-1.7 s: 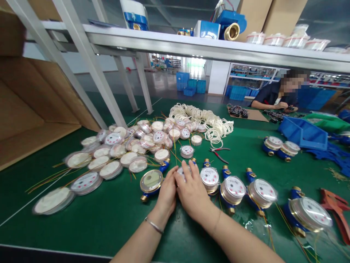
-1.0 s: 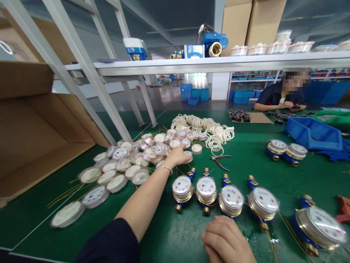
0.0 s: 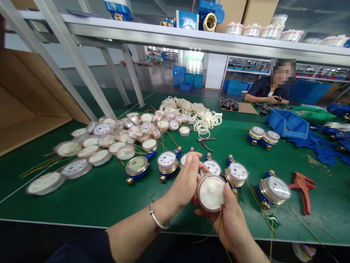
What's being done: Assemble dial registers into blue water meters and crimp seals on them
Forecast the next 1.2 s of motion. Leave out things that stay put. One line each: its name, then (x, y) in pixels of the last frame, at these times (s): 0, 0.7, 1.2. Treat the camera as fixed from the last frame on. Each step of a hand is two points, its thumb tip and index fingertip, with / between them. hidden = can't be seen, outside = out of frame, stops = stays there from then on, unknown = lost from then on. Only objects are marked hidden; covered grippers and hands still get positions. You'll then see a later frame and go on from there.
right hand: (225, 182)/(209, 175) (235, 187)/(219, 175) (227, 191)/(213, 180)

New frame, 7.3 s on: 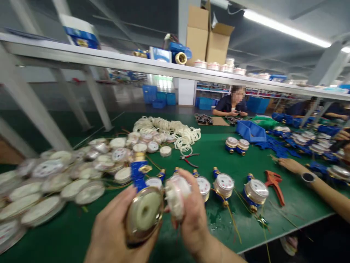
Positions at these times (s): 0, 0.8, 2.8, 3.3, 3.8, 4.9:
round dial register with wires: (177, 196) (243, 201) (120, 204) hidden hidden hidden
blue and brass water meter body: (144, 208) (226, 199) (121, 213) (140, 190) (164, 163) hidden
white plastic seal ring: hidden hidden hidden (236, 138) (256, 176) (253, 175)
white plastic seal ring: hidden hidden hidden (222, 162) (232, 160) hidden
left hand: (163, 216)/(145, 190) (221, 215)/(229, 184) (125, 213)/(117, 195) unknown
right hand: (194, 197)/(182, 177) (248, 222)/(242, 184) (191, 155)/(192, 154) (242, 139)/(242, 139) (265, 173)/(261, 174) (258, 182)/(259, 174)

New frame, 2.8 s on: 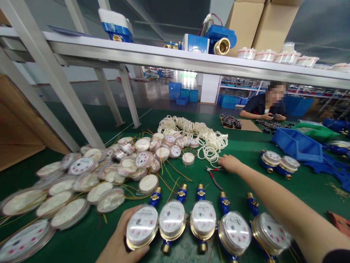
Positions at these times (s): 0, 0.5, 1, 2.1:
blue and brass water meter body: (143, 232) (166, 219) (202, 200) hidden
white plastic seal ring: hidden (301, 160) (336, 230) (330, 227)
white plastic seal ring: hidden (283, 201) (304, 204) hidden
right hand: (220, 165)/(220, 164) (317, 167)/(311, 163) outside/(344, 227) (345, 245)/(341, 227)

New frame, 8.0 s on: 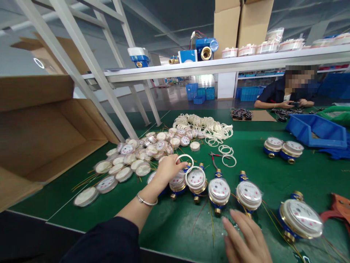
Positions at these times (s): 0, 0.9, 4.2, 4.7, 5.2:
blue water meter with dial: (300, 220) (300, 220) (300, 220) (300, 220) (298, 202)
white plastic seal ring: (302, 217) (302, 217) (302, 217) (302, 217) (298, 199)
white plastic seal ring: (185, 162) (185, 172) (178, 171) stops
left hand: (187, 164)/(179, 167) (177, 158)/(178, 166) (160, 184)/(156, 167) unknown

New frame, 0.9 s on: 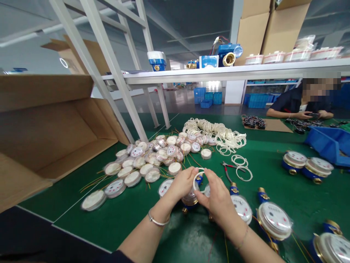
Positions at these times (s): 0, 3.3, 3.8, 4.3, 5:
blue water meter with dial: (334, 249) (334, 249) (334, 249) (341, 234) (334, 234)
white plastic seal ring: (336, 247) (336, 247) (336, 247) (341, 231) (335, 231)
white plastic seal ring: (201, 182) (192, 179) stops
left hand: (194, 166)/(194, 174) (174, 193)/(170, 173) unknown
right hand: (199, 191)/(207, 171) (250, 259)/(242, 249) unknown

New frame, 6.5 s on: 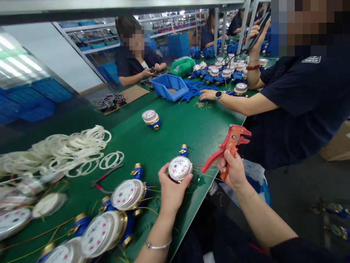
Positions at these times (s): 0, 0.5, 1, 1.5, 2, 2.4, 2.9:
blue water meter with dial: (179, 169) (179, 170) (177, 172) (177, 176) (175, 176) (178, 177) (178, 176)
red-orange wire stripping tool: (230, 147) (226, 140) (195, 135) (226, 138) (201, 132) (187, 128) (190, 124)
white plastic seal ring: (179, 167) (179, 168) (176, 170) (177, 174) (174, 174) (177, 176) (178, 174)
left hand: (191, 174)/(170, 164) (188, 175)/(173, 161) (185, 183)/(174, 161) (186, 187)/(173, 166) stops
right hand: (226, 152)/(221, 148) (208, 148)/(211, 145) (183, 148)/(188, 148) (178, 167)/(187, 155) unknown

